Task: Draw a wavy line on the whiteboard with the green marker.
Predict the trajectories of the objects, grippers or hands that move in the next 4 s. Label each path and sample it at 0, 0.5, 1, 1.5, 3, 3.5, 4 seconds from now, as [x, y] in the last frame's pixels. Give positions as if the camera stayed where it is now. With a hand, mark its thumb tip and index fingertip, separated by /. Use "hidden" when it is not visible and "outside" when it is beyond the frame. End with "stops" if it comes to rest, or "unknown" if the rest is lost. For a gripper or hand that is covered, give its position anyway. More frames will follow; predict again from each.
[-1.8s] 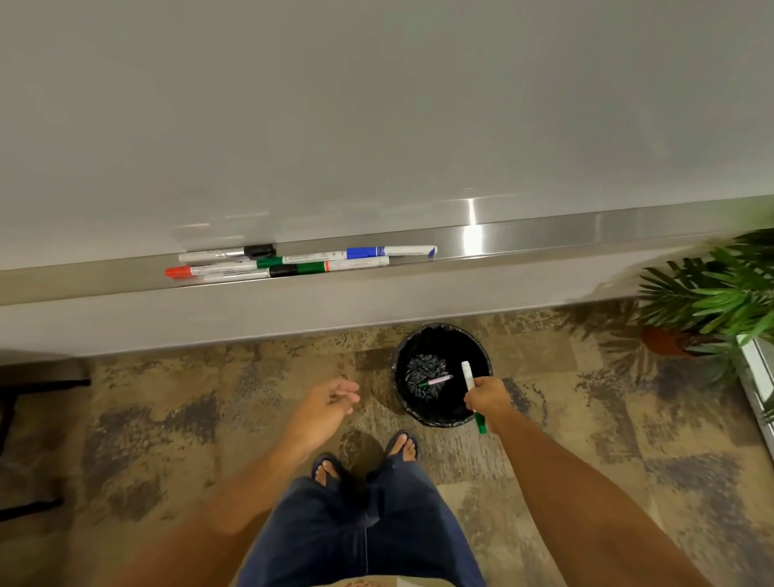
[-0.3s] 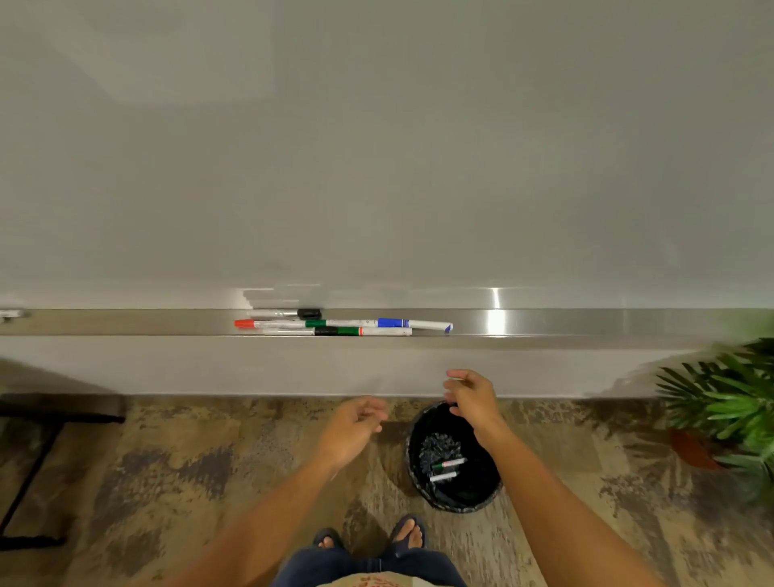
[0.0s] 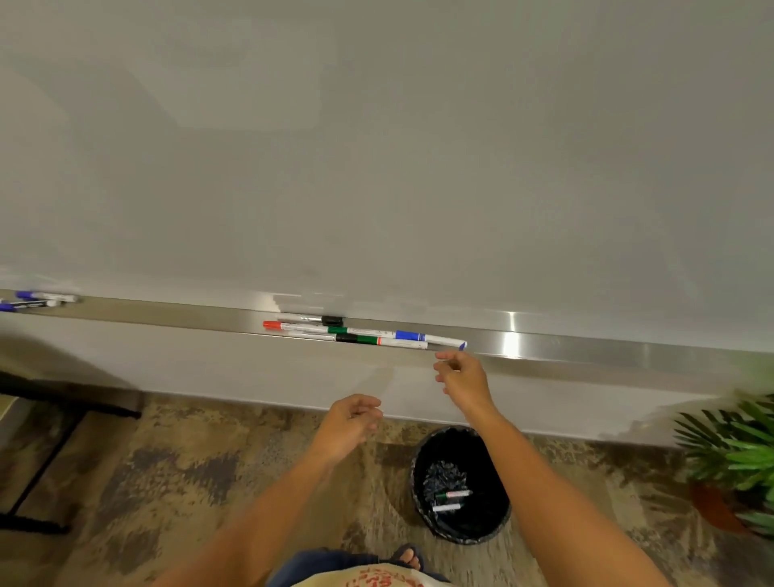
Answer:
green marker with red label: [392, 343] [392, 343] [392, 343] [376, 338] [314, 168] outside outside
green marker cap: [366, 340] [366, 340] [366, 340] [356, 338] [68, 134] outside outside
left hand: [372, 411]/[380, 404] [317, 406]/[323, 394] [296, 395]/[304, 385] [307, 354]/[311, 346] [77, 117]/[58, 146] outside outside
right hand: [439, 364]/[433, 356] [393, 347]/[390, 334] [395, 346]/[396, 336] [372, 342]/[375, 335] [288, 155]/[302, 144] [264, 40]/outside outside

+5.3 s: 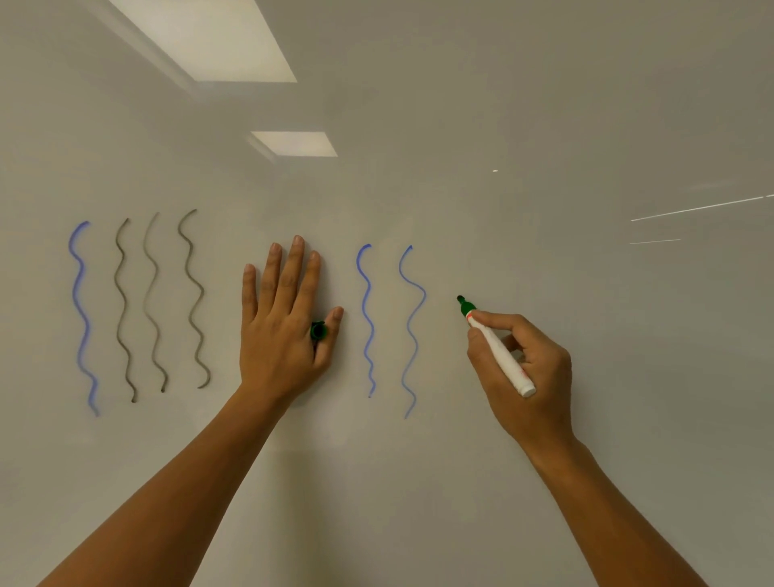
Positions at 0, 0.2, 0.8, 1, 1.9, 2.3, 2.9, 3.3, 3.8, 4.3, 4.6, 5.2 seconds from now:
green marker with red label: [497, 349] [485, 395] [493, 475] [517, 475] outside outside outside outside outside outside outside outside
green marker cap: [317, 330] [316, 330] [314, 330] [308, 335] outside outside outside outside outside outside outside outside
left hand: [333, 304]/[308, 252] [332, 304]/[307, 252] [328, 307]/[306, 257] [328, 314]/[309, 265] outside outside outside outside outside outside outside outside
right hand: [478, 332]/[475, 318] [467, 379]/[465, 365] [472, 460]/[471, 444] [491, 469]/[488, 456] outside outside outside outside outside outside outside outside

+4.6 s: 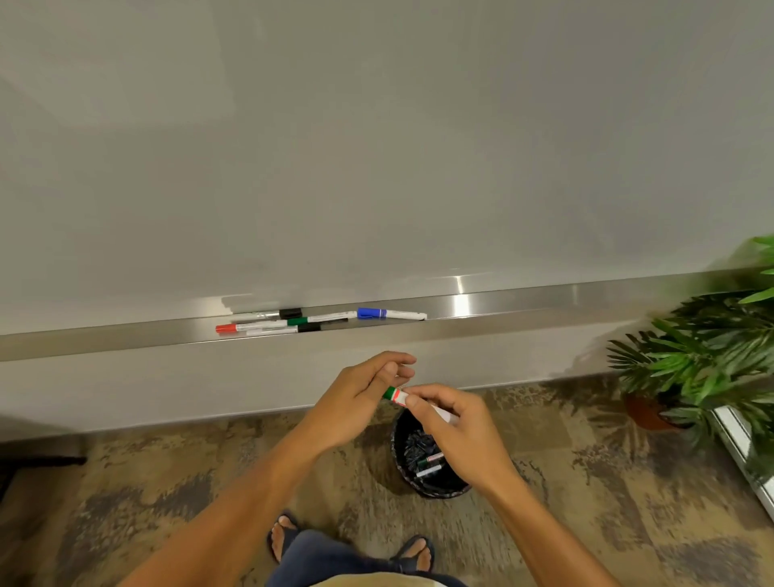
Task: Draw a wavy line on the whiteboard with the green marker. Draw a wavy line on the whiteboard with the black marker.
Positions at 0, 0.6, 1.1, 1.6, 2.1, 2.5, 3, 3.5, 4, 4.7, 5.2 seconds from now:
green marker with red label: [420, 404] [426, 417] [430, 440] [460, 445] [426, 455] [426, 455] [426, 455] [426, 455] [426, 455] [426, 455] hidden
green marker cap: [389, 393] [422, 401] [423, 415] [457, 412] [420, 434] [420, 434] [420, 434] [420, 434] hidden hidden hidden
black marker with white barrel: [283, 330] [283, 330] [283, 330] [283, 330] [283, 330] [283, 330] [283, 330] [283, 330] [283, 330] [276, 332] [275, 302]
black marker cap: [310, 327] [310, 327] [310, 327] [310, 327] [310, 327] [310, 327] [310, 327] [310, 327] [310, 327] [285, 324] [262, 321]
left hand: [394, 365]/[415, 361] [435, 363]/[435, 359] [423, 389]/[415, 393] [413, 404]/[407, 413] [412, 413]/[408, 421] [408, 399]/[407, 404] [342, 341]/[340, 339] [236, 339]/[239, 323] [228, 331]/[237, 323] [220, 337]/[228, 320] [262, 323]/[262, 309]
right hand: [410, 397]/[398, 393] [440, 412]/[432, 404] [444, 414]/[441, 407] [465, 426]/[464, 418] [467, 431]/[473, 417] [451, 416]/[450, 408] [404, 358]/[396, 351] [326, 331]/[320, 324] [275, 337]/[277, 325] [282, 339]/[275, 326] [272, 307]/[270, 301]

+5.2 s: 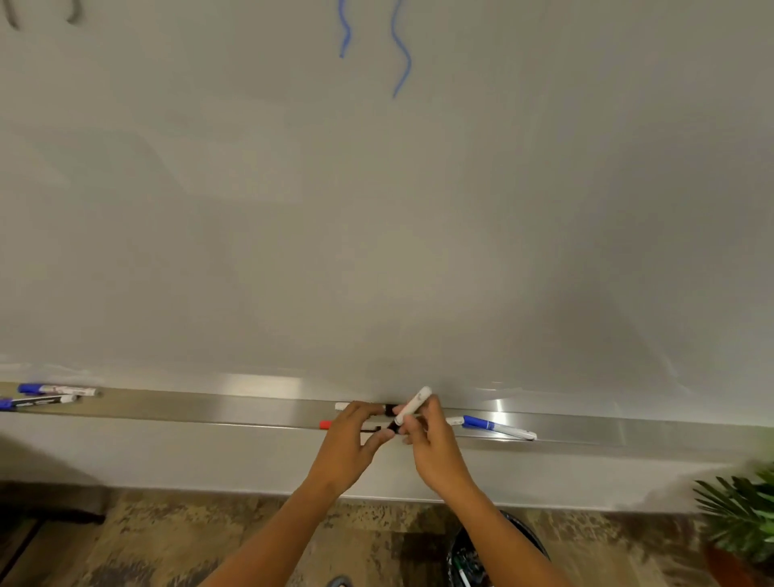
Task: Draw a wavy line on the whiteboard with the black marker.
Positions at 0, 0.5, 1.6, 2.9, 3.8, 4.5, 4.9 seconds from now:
black marker with white barrel: [410, 409] [393, 427] [395, 251] outside outside [304, 121] [355, 190]
black marker cap: [394, 426] [361, 456] [243, 330] outside outside outside outside
left hand: [393, 428]/[389, 411] [378, 449]/[377, 453] [266, 329]/[261, 348] outside outside outside outside
right hand: [406, 413]/[403, 406] [390, 433]/[381, 421] [372, 250]/[352, 243] outside outside [285, 103]/[287, 77] [327, 179]/[323, 160]

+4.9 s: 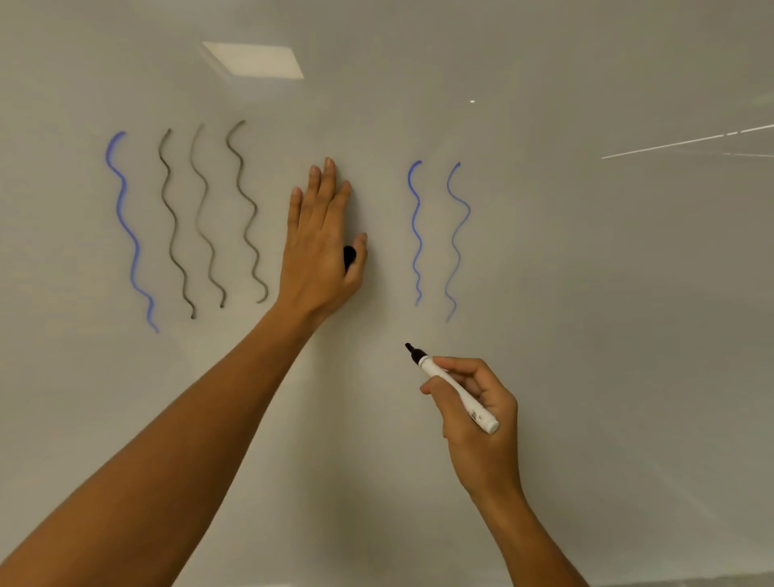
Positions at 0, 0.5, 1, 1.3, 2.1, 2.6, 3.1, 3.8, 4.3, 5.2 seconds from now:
black marker with white barrel: [452, 389] [455, 456] [440, 535] outside outside outside outside outside outside outside
black marker cap: [350, 255] [344, 391] [363, 519] [371, 586] outside outside outside outside outside outside
left hand: [357, 234]/[341, 184] [356, 359]/[369, 345] [384, 515]/[386, 521] outside outside outside outside outside outside outside
right hand: [433, 383]/[432, 372] [441, 456]/[430, 440] [426, 535]/[406, 531] outside outside outside outside outside outside outside

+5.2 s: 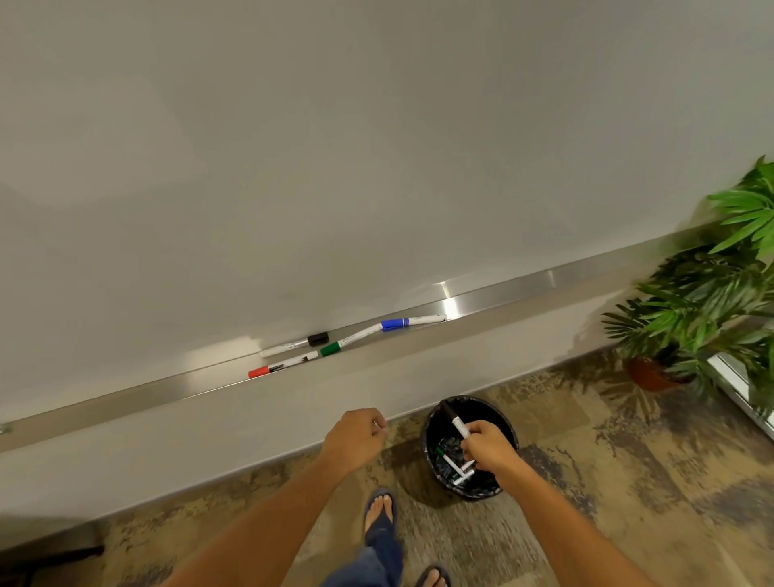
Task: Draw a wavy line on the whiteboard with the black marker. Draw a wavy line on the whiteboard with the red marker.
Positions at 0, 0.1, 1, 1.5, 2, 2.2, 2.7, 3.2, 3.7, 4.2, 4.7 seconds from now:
black marker with white barrel: [461, 426] [465, 422] [463, 443] [463, 443] [463, 443] hidden hidden hidden hidden hidden hidden
black marker cap: [449, 410] [455, 405] [448, 429] [448, 429] hidden hidden hidden hidden hidden hidden hidden
red marker with white barrel: [284, 364] [284, 364] [284, 364] [284, 364] [284, 364] [284, 364] [284, 364] [279, 367] [281, 365] [282, 352] [309, 366]
red marker cap: [258, 372] [258, 372] [258, 372] [258, 372] [258, 372] [258, 372] [258, 372] [262, 371] [262, 370] [263, 357] [293, 370]
left hand: [385, 429]/[389, 427] [392, 424]/[397, 424] [409, 418]/[410, 418] [396, 398]/[398, 397] [331, 391]/[330, 389] [301, 393]/[300, 389] [252, 380]/[251, 377] [235, 375]/[236, 370] [247, 368]/[242, 349] [261, 357]/[260, 355] [293, 368]/[295, 368]
right hand: [469, 444]/[465, 443] [472, 436]/[469, 433] [496, 429]/[493, 420] [461, 396]/[459, 391] [388, 365]/[381, 356] [354, 367]/[345, 361] [283, 366]/[277, 359] [279, 372]/[269, 363] [275, 371]/[267, 360] [276, 357]/[265, 350] [304, 368]/[295, 364]

